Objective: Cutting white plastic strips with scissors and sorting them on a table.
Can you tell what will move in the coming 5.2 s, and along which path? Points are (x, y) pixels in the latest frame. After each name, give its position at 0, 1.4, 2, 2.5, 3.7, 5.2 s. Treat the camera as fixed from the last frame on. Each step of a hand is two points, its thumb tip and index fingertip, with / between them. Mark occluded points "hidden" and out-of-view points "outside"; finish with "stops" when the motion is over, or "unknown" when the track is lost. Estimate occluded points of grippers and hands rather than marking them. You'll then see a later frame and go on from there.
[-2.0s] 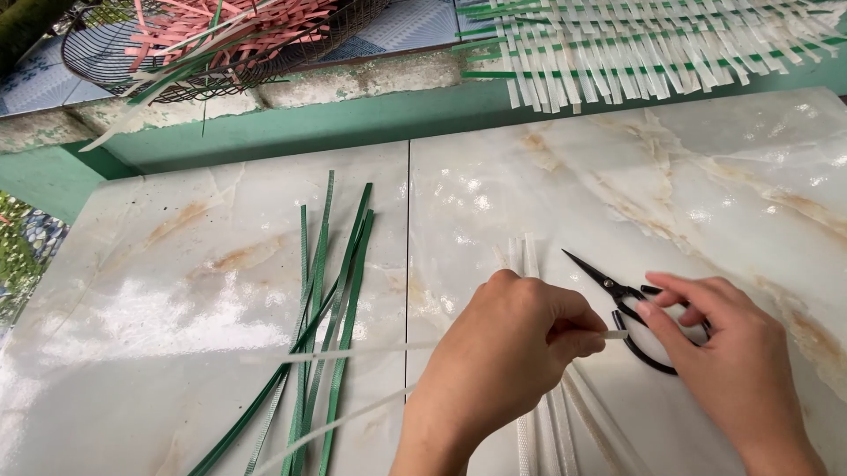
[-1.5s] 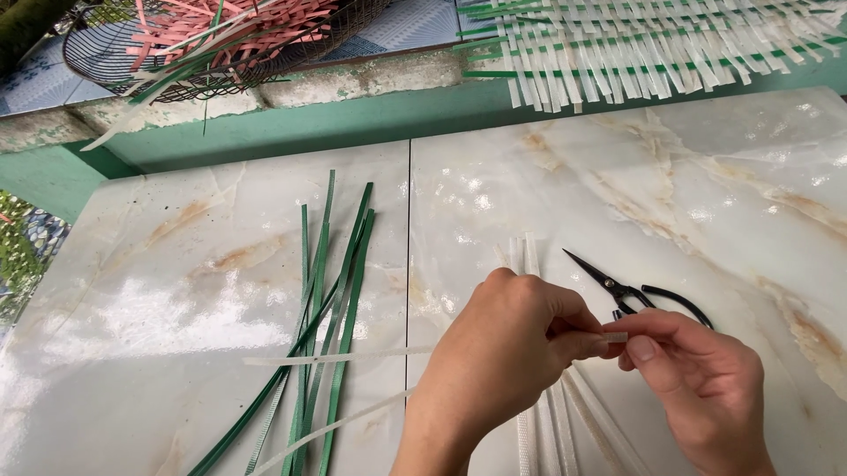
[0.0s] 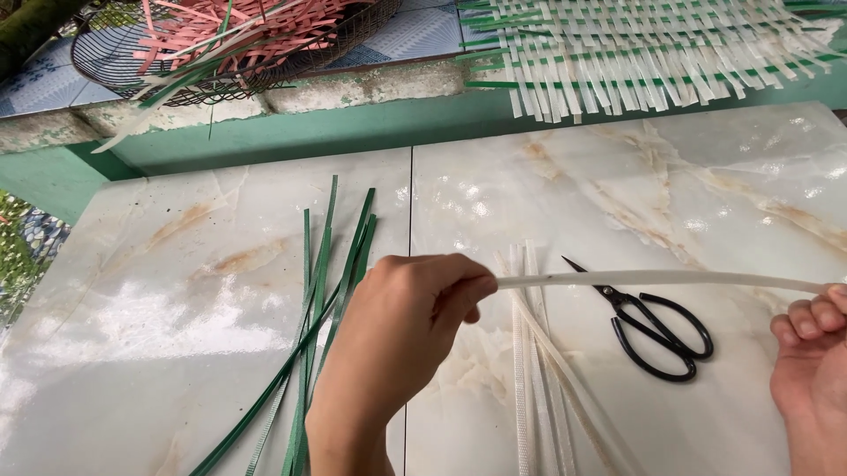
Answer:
bunch of translucent white plastic strips: (582, 278) (617, 246) (587, 247) (582, 239) (497, 240) (568, 355)
left hand: (485, 283)/(490, 296) (431, 211)/(448, 202) (584, 231)/(592, 243) (411, 201)/(425, 196) (381, 204)/(416, 181) (560, 317)/(565, 314)
right hand: (829, 289)/(837, 304) (822, 296)/(825, 315) (769, 289)/(777, 314) (767, 287)/(775, 317) (683, 306)/(681, 325) (574, 345)/(566, 365)

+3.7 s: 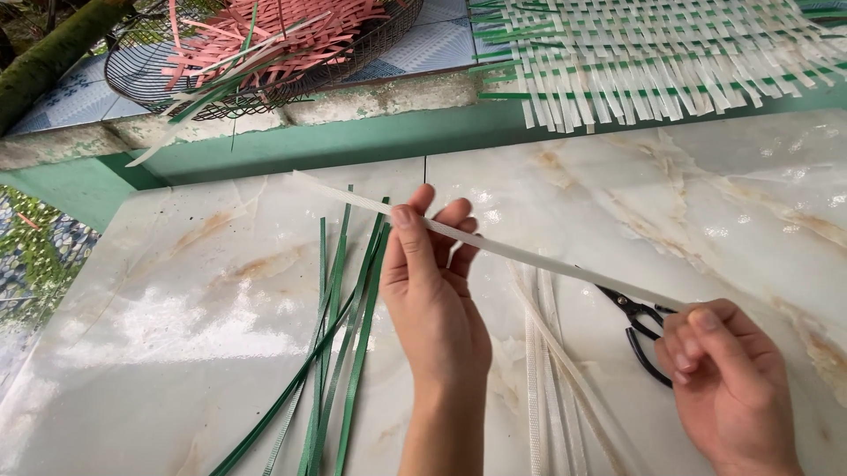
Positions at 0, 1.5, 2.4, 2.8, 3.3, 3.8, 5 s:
bunch of translucent white plastic strips: (510, 251) (581, 366) (581, 374) (589, 382) (574, 372) (528, 400) (775, 357)
left hand: (396, 217)/(429, 194) (572, 329)/(579, 325) (575, 336)/(589, 334) (593, 352)/(603, 362) (559, 327)/(570, 335) (460, 317)/(502, 348) (686, 457)/(659, 429)
right hand: (699, 319)/(697, 338) (588, 357)/(579, 377) (588, 369)/(581, 384) (593, 377)/(576, 386) (579, 386)/(578, 415) (535, 423)/(541, 446) (789, 328)/(774, 336)

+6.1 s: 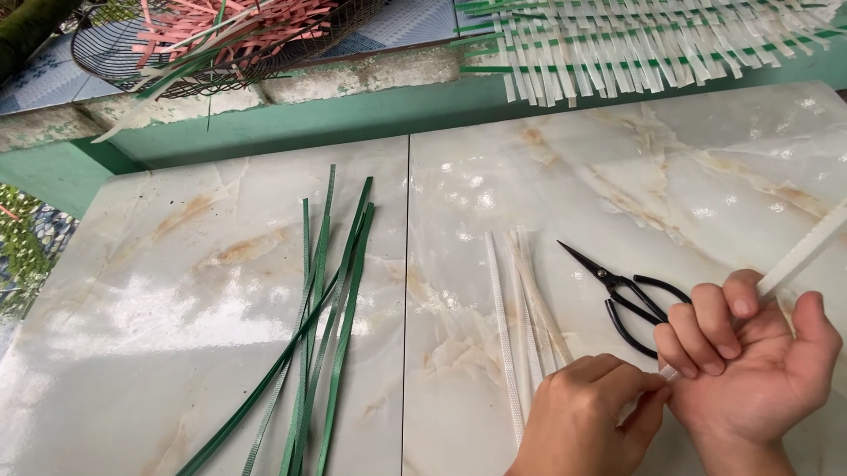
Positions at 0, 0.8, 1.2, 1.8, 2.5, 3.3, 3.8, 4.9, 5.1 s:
bunch of translucent white plastic strips: (768, 286) (764, 295) (756, 313) (761, 287) (758, 308) (760, 288) (759, 291) (774, 267) (765, 260)
left hand: (659, 392)/(651, 396) (663, 389)/(654, 386) (665, 394)/(665, 374) (669, 400)/(642, 407) (667, 392)/(639, 413) (657, 395)/(658, 407) (654, 402)/(666, 414) outside/(707, 458) outside/(710, 454)
right hand: (801, 295)/(743, 323) (787, 277)/(744, 320) (796, 286)/(733, 325) (772, 275)/(739, 319) (789, 279)/(758, 314) (772, 274)/(739, 324) (772, 276)/(740, 322) (762, 263)/(760, 296) (756, 261)/(754, 298)

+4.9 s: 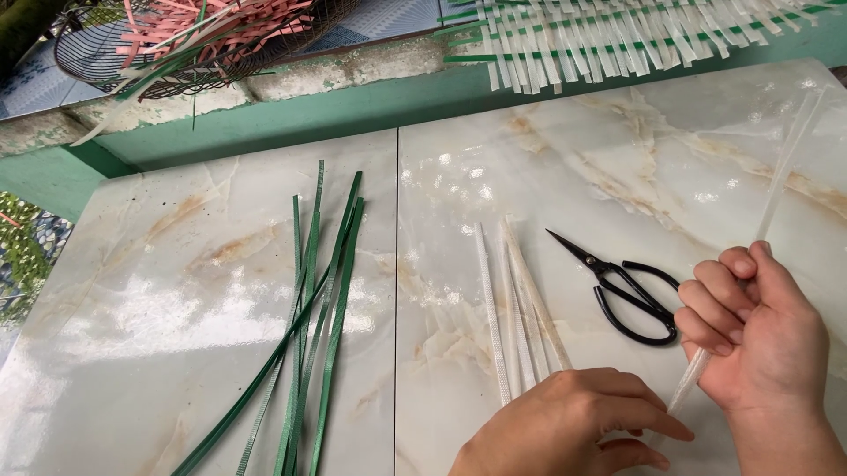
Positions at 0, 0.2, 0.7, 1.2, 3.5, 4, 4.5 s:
bunch of translucent white plastic strips: (757, 249) (748, 242) (778, 247) (558, 296) (329, 335) (330, 411) (338, 433)
left hand: (663, 459)/(689, 441) (671, 459)/(691, 436) (671, 460)/(661, 379) (503, 310)/(546, 266) (380, 293)/(420, 346) (564, 408)/(504, 469) (581, 411)/(544, 452)
right hand: (746, 245)/(743, 278) (740, 243)/(737, 280) (774, 239)/(767, 290) (576, 335)/(589, 387) (177, 348)/(210, 326) (629, 295)/(636, 268) (626, 302)/(638, 293)

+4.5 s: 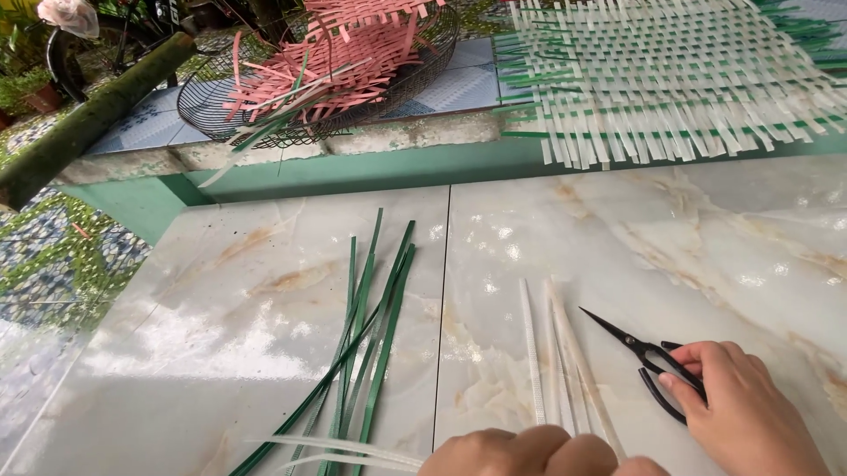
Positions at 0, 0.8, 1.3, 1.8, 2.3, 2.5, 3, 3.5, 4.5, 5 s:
black scissors: (654, 360) (640, 394) (635, 387) (629, 388) (627, 389) (625, 389) (624, 391) (632, 393) (669, 367) (670, 390)
bunch of translucent white plastic strips: (404, 461) (424, 392) (417, 395) (416, 392) (415, 389) (414, 387) (425, 368) (438, 370) (437, 381) (450, 384)
left hand: (632, 471)/outside (572, 345)/(546, 388) (567, 344)/(530, 378) (567, 342)/(529, 373) (566, 349)/(531, 378) (565, 346)/(530, 372) (576, 341)/(542, 358) (587, 354)/(551, 370) (576, 339)/(536, 363) (588, 348)/(558, 384)
right hand: (669, 377)/(681, 369) (668, 453)/(607, 419) (653, 427)/(617, 427) (644, 421)/(618, 429) (642, 419)/(621, 433) (623, 403)/(616, 431) (603, 404)/(629, 428) (609, 392)/(638, 434) (642, 371)/(672, 408) (643, 399)/(639, 410)

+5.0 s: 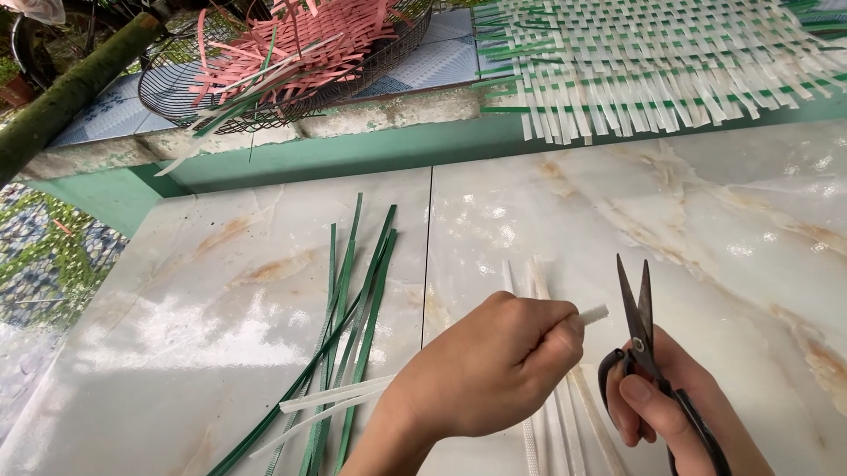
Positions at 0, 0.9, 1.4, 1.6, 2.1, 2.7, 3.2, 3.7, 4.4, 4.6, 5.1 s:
black scissors: (650, 368) (667, 328) (659, 363) (641, 364) (634, 369) (632, 373) (652, 339) (693, 364) (646, 329) stops
bunch of translucent white plastic strips: (421, 373) (504, 382) (439, 380) (437, 377) (426, 373) (413, 373) (426, 379) (676, 291) (474, 424) (473, 417) (500, 376)
left hand: (563, 329)/(533, 368) (687, 375)/(644, 445) (584, 341)/(548, 380) (573, 327)/(535, 363) (564, 333)/(525, 364) (560, 336)/(522, 364) (569, 326)/(527, 358) (660, 304)/(632, 379) (693, 359)/(680, 411) (671, 348)/(672, 396) (675, 360)/(639, 375)
right hand: (623, 378)/(620, 388) (670, 354)/(678, 339) (675, 386)/(644, 394) (649, 390)/(631, 404) (630, 386)/(633, 406) (616, 390)/(652, 410) (656, 362)/(669, 356) (670, 345)/(667, 335) (702, 373)/(677, 365) (689, 355)/(672, 343) (699, 354)/(683, 347)

